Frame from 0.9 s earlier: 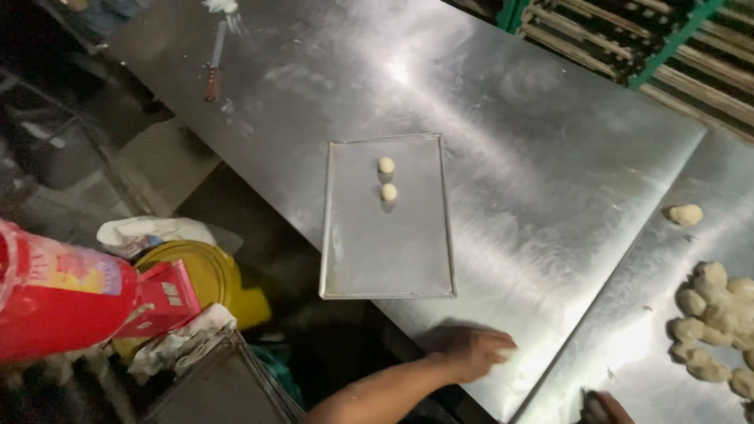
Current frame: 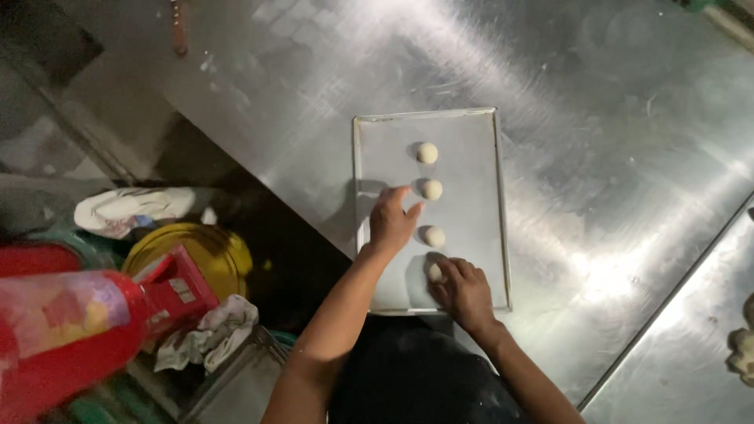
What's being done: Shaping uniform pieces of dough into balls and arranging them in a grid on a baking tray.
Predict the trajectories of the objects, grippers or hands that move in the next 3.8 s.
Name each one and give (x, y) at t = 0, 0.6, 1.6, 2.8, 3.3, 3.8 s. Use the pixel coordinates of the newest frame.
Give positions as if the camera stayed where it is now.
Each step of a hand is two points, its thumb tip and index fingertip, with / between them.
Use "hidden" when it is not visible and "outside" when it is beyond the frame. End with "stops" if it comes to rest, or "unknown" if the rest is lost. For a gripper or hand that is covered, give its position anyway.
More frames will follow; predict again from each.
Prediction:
round dough ball: (426, 153) (426, 153) (419, 156) (446, 163) stops
left hand: (427, 212)/(413, 192) (437, 206)/(424, 182) (426, 159)/(420, 142) (356, 282)/(340, 275) (371, 277)/(358, 268) (444, 283)/(446, 271)
right hand: (438, 288)/(441, 263) (432, 284)/(443, 258) (527, 319)/(543, 305) unknown

